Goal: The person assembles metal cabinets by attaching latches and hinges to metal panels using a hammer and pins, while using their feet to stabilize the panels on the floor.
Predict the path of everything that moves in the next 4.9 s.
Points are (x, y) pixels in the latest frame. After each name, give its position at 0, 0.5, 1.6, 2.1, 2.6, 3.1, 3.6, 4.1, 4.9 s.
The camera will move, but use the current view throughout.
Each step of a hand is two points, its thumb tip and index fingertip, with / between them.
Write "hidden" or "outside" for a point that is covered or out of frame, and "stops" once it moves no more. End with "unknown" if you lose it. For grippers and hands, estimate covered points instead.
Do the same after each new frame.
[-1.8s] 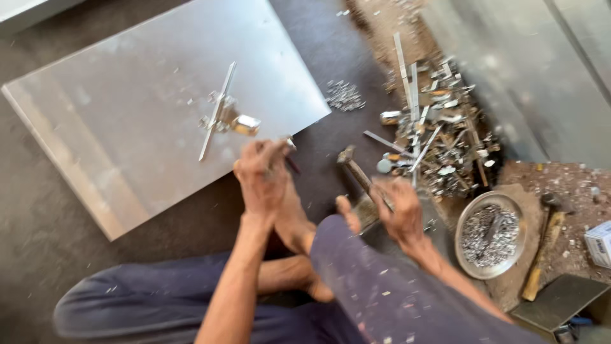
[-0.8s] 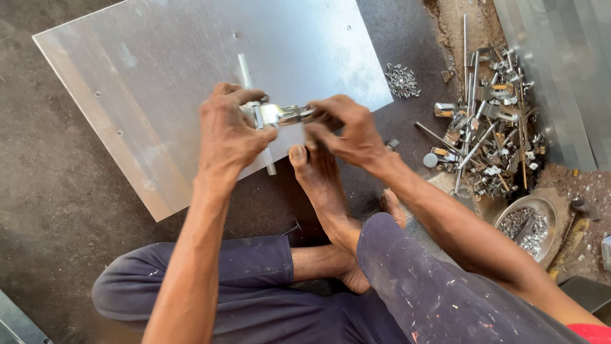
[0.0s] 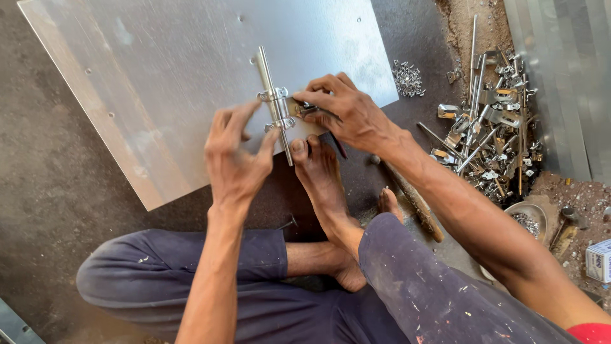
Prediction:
latch rod with hasp: (280, 108) (274, 118) (278, 125) (271, 122) (267, 123) (269, 123) (268, 122) (270, 126) (273, 127)
dark red pencil: (339, 146) (339, 146) (339, 146) (319, 142) (295, 136) (288, 140) (274, 145) (265, 73) (251, 85)
small metal latch staple: (305, 107) (299, 117) (303, 118) (293, 117) stops
small metal rod bracket: (273, 95) (266, 107) (260, 82) (247, 82) (245, 82) (247, 82) (247, 81) (249, 82) (245, 87)
left hand: (274, 136)/(257, 106) (270, 145)/(265, 136) (256, 82)/(237, 66) (272, 142)/(236, 63) (271, 135)/(240, 68) (273, 137)/(243, 69) (272, 135)/(243, 67) (277, 137)/(247, 67) (278, 138)/(250, 72)
right hand: (311, 120)/(295, 95) (306, 125)/(288, 106) (317, 123)/(290, 107) (338, 149)/(346, 135) (298, 142)/(295, 129) (289, 144)/(286, 131) (272, 156)/(268, 141) (265, 75)/(264, 69) (249, 94)/(244, 83)

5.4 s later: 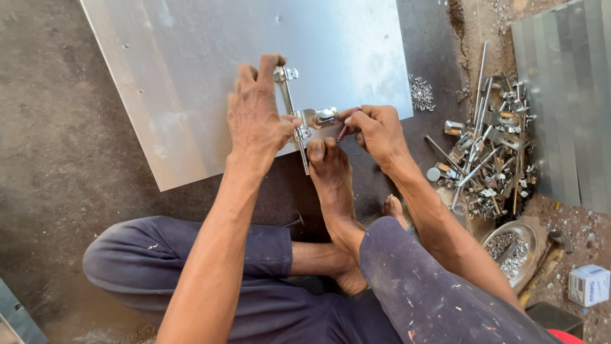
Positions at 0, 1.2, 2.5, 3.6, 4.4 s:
latch rod with hasp: (299, 118) (271, 159) (292, 191) (302, 184) (260, 181)
dark red pencil: (344, 131) (300, 164) (346, 126) (374, 150) hidden
small metal latch staple: (326, 117) (326, 117) (325, 119) (329, 125) (389, 141)
small metal rod bracket: (285, 75) (276, 107) hidden (307, 146) hidden
left hand: (301, 122)/(282, 63) (242, 120)/(229, 113) (323, 133)/(318, 115) (304, 152)/(296, 130) (268, 185)/(272, 165)
right hand: (353, 117)/(340, 120) (312, 179)/(302, 168) (343, 127)/(343, 120) (369, 154)/(373, 153) (315, 135)/(320, 118)

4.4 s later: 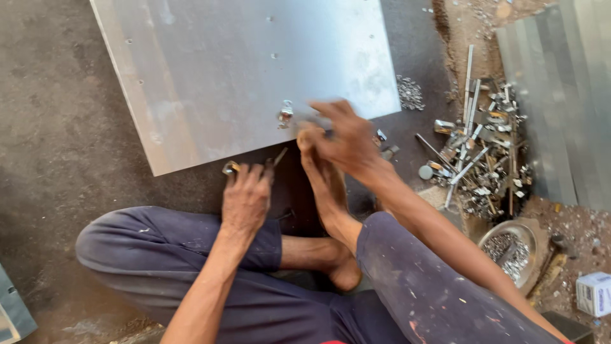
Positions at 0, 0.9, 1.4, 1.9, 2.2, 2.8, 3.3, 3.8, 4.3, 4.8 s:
rectangular sheet metal panel: (243, 55) (270, 81) (266, 56) (264, 61) stops
wooden-handled hammer: (390, 158) (390, 158) (390, 158) (390, 158) (400, 188) (415, 143) (367, 146) (424, 144) (383, 144) (464, 106)
flat-headed metal punch: (284, 216) (284, 216) (276, 214) (268, 212) (238, 136) (293, 108) (288, 108) (313, 107) (297, 88) (334, 77)
left hand: (265, 179)/(268, 159) (199, 136)/(205, 135) (213, 152)/(216, 152) (268, 220)/(260, 204) (254, 145)/(254, 139) (297, 111)/(295, 106) (286, 114)/(292, 101) (311, 110)/(314, 102) (299, 85)/(300, 79) (333, 86)/(333, 77)
right hand: (309, 127)/(314, 110) (399, 95)/(391, 100) (386, 113)/(382, 115) (385, 171)/(396, 158) (406, 216)/(415, 212) (423, 199)/(413, 169) (386, 189)/(381, 168) (423, 195)/(421, 168) (390, 180)/(385, 167) (440, 172)/(430, 158)

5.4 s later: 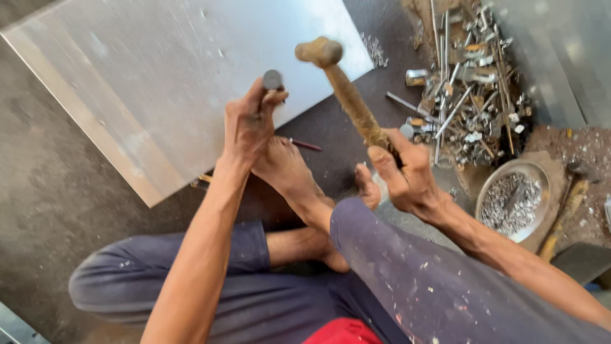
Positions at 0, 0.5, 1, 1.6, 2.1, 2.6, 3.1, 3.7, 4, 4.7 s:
wooden-handled hammer: (353, 103) (342, 114) (374, 21) (285, 108) (270, 114) (310, 66) (295, 70) (313, 72) (364, 153) (347, 56)
flat-headed metal punch: (273, 84) (282, 88) (63, 160) (134, 81) (179, 64) (211, 64) (218, 53) (229, 54) (164, 122) (238, 59)
left hand: (271, 91)/(274, 78) (282, 94)/(281, 85) (75, 152)/(64, 149) (165, 74)/(162, 64) (195, 70)/(192, 60) (220, 74)/(217, 65) (225, 66)/(226, 55) (234, 63)/(234, 58) (184, 119)/(189, 118) (243, 66)/(239, 66)
right hand: (372, 145)/(369, 136) (375, 152)/(371, 142) (356, 69)/(378, 63) (318, 145)/(316, 123) (306, 146)/(303, 118) (323, 131)/(323, 122) (322, 128)/(320, 107) (327, 127)/(324, 98) (384, 183)/(386, 157) (360, 129)/(364, 91)

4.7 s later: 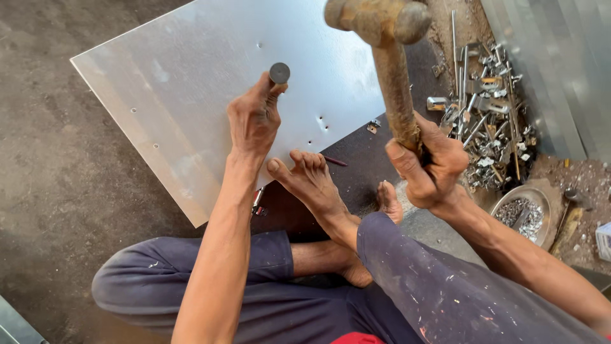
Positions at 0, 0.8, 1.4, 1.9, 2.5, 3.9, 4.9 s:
latch rod with hasp: (258, 203) (246, 208) (238, 212) (261, 203) (248, 200) (252, 202) (243, 211)
wooden-handled hammer: (394, 81) (390, 181) (381, 181) (373, 181) stops
flat-headed metal punch: (279, 76) (252, 203) (289, 225) (318, 242) stops
left hand: (280, 83)/(276, 83) (259, 206)/(257, 209) (246, 209)/(195, 192) (253, 213)/(246, 204) (243, 214)/(235, 198) (232, 215)/(229, 201) (264, 193)/(259, 186)
right hand: (397, 146)/(401, 112) (404, 206)/(404, 189) (334, 172)/(326, 166) (417, 109)/(421, 99) (382, 99)/(385, 88) (265, 198)/(254, 195) (282, 174)/(281, 169)

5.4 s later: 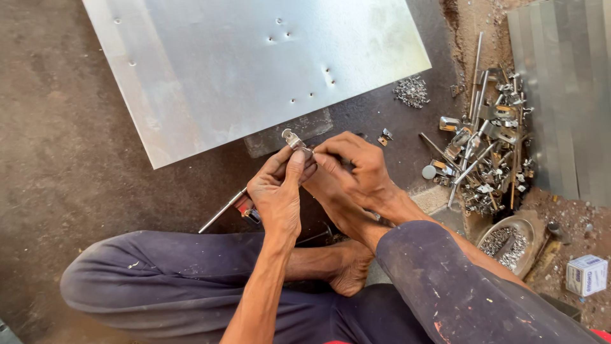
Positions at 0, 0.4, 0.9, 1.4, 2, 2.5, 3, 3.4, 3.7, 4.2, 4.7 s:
rectangular sheet metal panel: (256, 53) (256, 53) (256, 53) (256, 53) (256, 53) (267, 18) (234, 50) (243, 46) (214, 45) (201, 75) (201, 81)
small metal rod bracket: (295, 142) (301, 140) (306, 148) (322, 160) (310, 92) hidden hidden hidden hidden hidden hidden
dark metal anvil block: (286, 133) (286, 133) (286, 133) (286, 133) (286, 133) (286, 133) (305, 127) (321, 122) (288, 100) hidden hidden
left hand: (301, 154)/(300, 142) (312, 160)/(304, 141) (310, 166)/(306, 152) (315, 170)/(319, 155) (297, 95)/(298, 92) (199, 150)/(180, 120) (324, 109)/(311, 99) (258, 105)/(268, 99) (229, 88)/(237, 88) (281, 153)/(288, 159) (273, 143)/(255, 128)
right hand: (322, 157)/(322, 148) (320, 156)/(318, 145) (328, 154)/(323, 143) (331, 158)/(325, 147) (324, 87)/(323, 79) (314, 116)/(309, 93) (331, 86)/(325, 92) (315, 142)/(331, 105) (263, 114)/(290, 66) (359, 108)/(360, 98) (298, 185)/(291, 169)

